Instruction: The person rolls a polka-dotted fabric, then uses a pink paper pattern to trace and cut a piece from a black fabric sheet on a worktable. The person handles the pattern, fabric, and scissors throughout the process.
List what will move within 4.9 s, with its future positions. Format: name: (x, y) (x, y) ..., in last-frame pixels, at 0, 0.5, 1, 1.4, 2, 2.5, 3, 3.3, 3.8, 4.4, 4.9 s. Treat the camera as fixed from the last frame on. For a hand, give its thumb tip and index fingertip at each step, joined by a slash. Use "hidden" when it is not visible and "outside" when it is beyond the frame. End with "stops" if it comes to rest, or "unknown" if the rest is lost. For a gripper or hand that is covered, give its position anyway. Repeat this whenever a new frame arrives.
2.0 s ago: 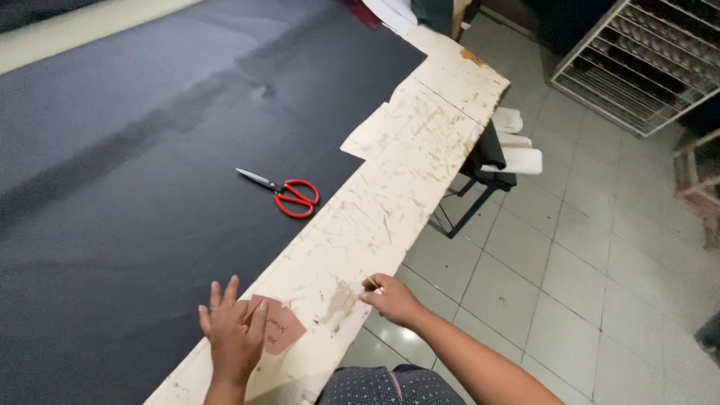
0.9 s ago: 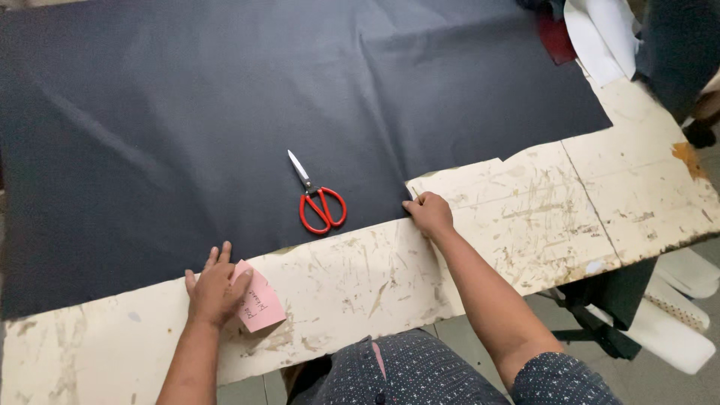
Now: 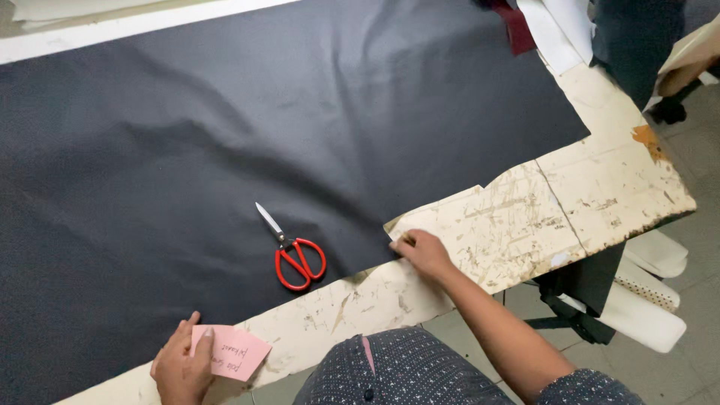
black fabric sheet: (253, 169) (266, 156) (271, 151) (267, 157) (276, 155) (276, 155) (276, 155) (276, 155) (277, 155) (263, 157) (263, 167)
pink paper pattern: (229, 352) (295, 327) (286, 297) (284, 299) (287, 305) (287, 305) (285, 304) (285, 300) (288, 295) (287, 299) (281, 311)
thin marking pen: (406, 239) (476, 172) (495, 157) (444, 167) (449, 170) (449, 171) (450, 169) (453, 166) (510, 160) (511, 160) (518, 171)
left hand: (211, 329)/(201, 318) (264, 322)/(270, 315) (260, 293)/(243, 283) (262, 292)/(243, 295) (268, 298)/(237, 291) (267, 297)/(237, 290) (267, 295)/(236, 289) (267, 292)/(237, 286) (278, 280)/(241, 265) (278, 287)/(242, 270) (272, 296)/(242, 278)
right hand: (395, 246)/(404, 251) (471, 169)/(484, 153) (496, 153)/(498, 141) (441, 169)/(440, 156) (446, 175)/(447, 162) (446, 174)/(448, 160) (446, 172)/(449, 159) (447, 169)/(456, 155) (489, 147)/(490, 157) (486, 156)/(496, 168) (497, 160)/(515, 166)

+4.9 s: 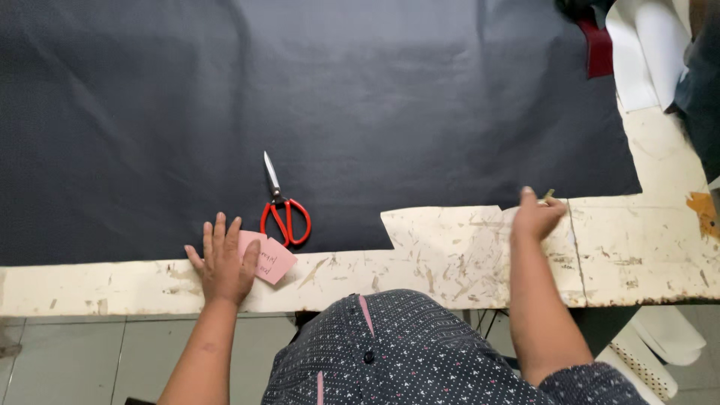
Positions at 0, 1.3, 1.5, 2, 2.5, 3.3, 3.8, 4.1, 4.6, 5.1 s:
black fabric sheet: (287, 113) (290, 133) stops
red-handled scissors: (279, 200) (447, 187) (487, 194) stops
pink paper pattern: (263, 256) (268, 259) (266, 258) (264, 254) (341, 224) (345, 229) (353, 232) stops
thin marking pen: (547, 198) hidden hidden (429, 231) (428, 230) (420, 235) (402, 242) (401, 241) stops
left hand: (259, 240)/(237, 214) (260, 247)/(235, 236) (260, 245)/(234, 237) (238, 246)/(229, 246) (327, 222)/(320, 200) (324, 253)/(322, 219) (323, 253)/(330, 225) (324, 251)/(325, 229) stops
right hand: (528, 180)/(545, 191) (443, 203)/(454, 201) (479, 212)/(495, 209) (421, 231)/(429, 231) (421, 227)/(430, 229) (413, 234)/(419, 232) (389, 246)/(401, 236) (393, 244)/(400, 234) (391, 244)/(399, 237) (389, 244)/(394, 235)

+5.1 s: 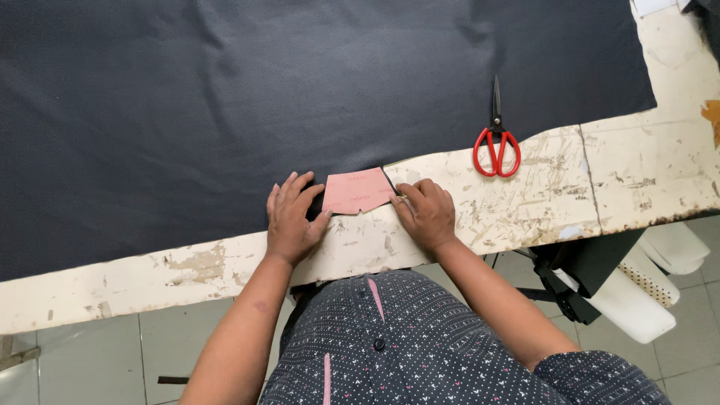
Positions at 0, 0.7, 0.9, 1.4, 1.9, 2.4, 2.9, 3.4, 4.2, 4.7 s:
thin marking pen: (403, 197) hidden hidden hidden (388, 189) (394, 176) (397, 189) (404, 196) stops
right hand: (395, 199)/(399, 189) (388, 201)/(394, 185) (380, 200)/(388, 186) (370, 201)/(388, 168) (367, 197)/(382, 180) (371, 181)/(384, 164) (384, 197)/(392, 169) (397, 200)/(395, 193) stops

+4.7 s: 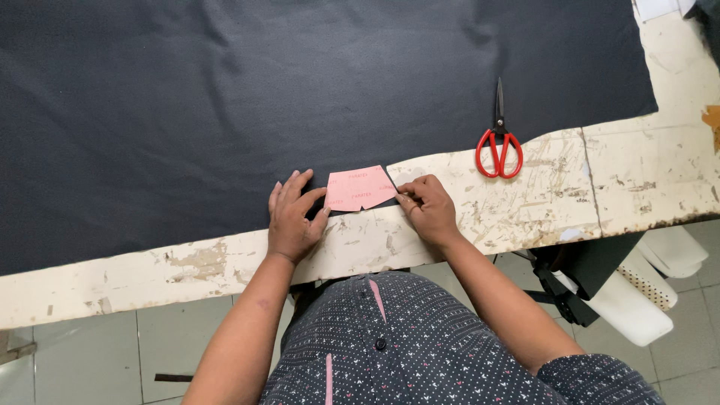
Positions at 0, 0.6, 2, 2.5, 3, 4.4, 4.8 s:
thin marking pen: (408, 198) (409, 196) (408, 193) (408, 191) (334, 183) (341, 161) (390, 157)
right hand: (400, 198)/(400, 192) (398, 195)/(399, 191) (396, 194)/(401, 190) (398, 194)/(404, 188) (333, 183)/(334, 186) (332, 164)/(336, 163) (381, 160)/(383, 158)

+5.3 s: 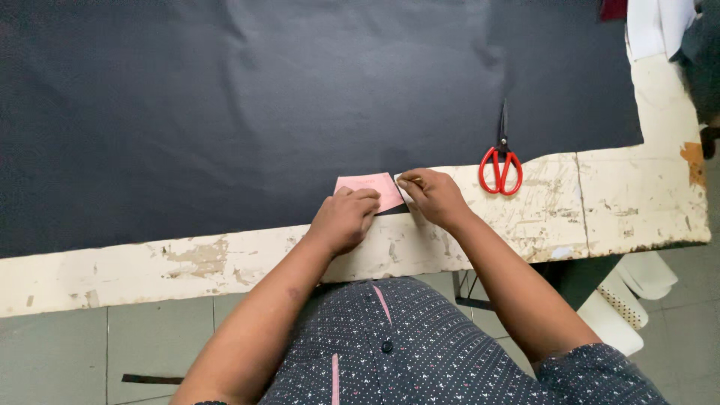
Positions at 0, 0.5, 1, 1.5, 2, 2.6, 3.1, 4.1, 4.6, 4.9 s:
pink paper pattern: (368, 192) (368, 192) (368, 192) (368, 192) (368, 192) (368, 192) (368, 192) (286, 196) (289, 200) (294, 201)
thin marking pen: (407, 180) (420, 202) (382, 212) (382, 211) (380, 212) (357, 215) (377, 215) (424, 203) (423, 203) (382, 207)
left hand: (374, 214)/(378, 207) (374, 179)/(377, 200) (371, 176)/(376, 198) (370, 172)/(375, 197) (369, 166)/(377, 193) (370, 165)/(379, 194) (379, 182)/(380, 195) (277, 223)/(278, 217) (273, 227)/(263, 195) (278, 229)/(271, 196)
right hand: (402, 183)/(401, 179) (414, 205)/(413, 200) (376, 216)/(376, 212) (378, 215)/(377, 211) (374, 216)/(375, 212) (356, 221)/(346, 214) (378, 219)/(377, 214) (422, 209)/(423, 210) (420, 210)/(423, 209) (383, 214)/(376, 200)

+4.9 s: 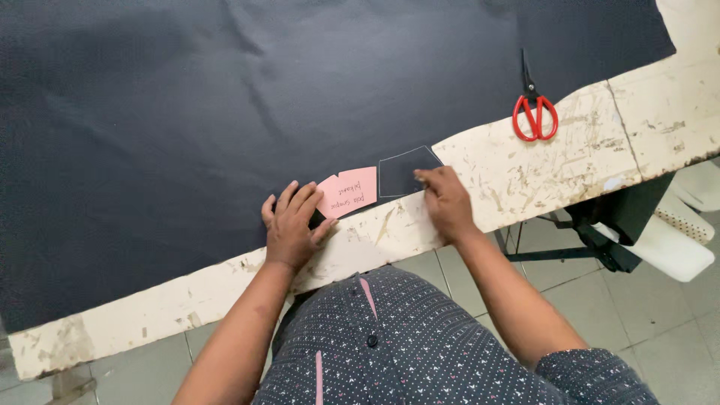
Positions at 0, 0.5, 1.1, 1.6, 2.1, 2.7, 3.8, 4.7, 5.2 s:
right hand: (428, 186)/(418, 174) (380, 214)/(375, 196) (383, 212)/(381, 194) (389, 209)/(382, 195) stops

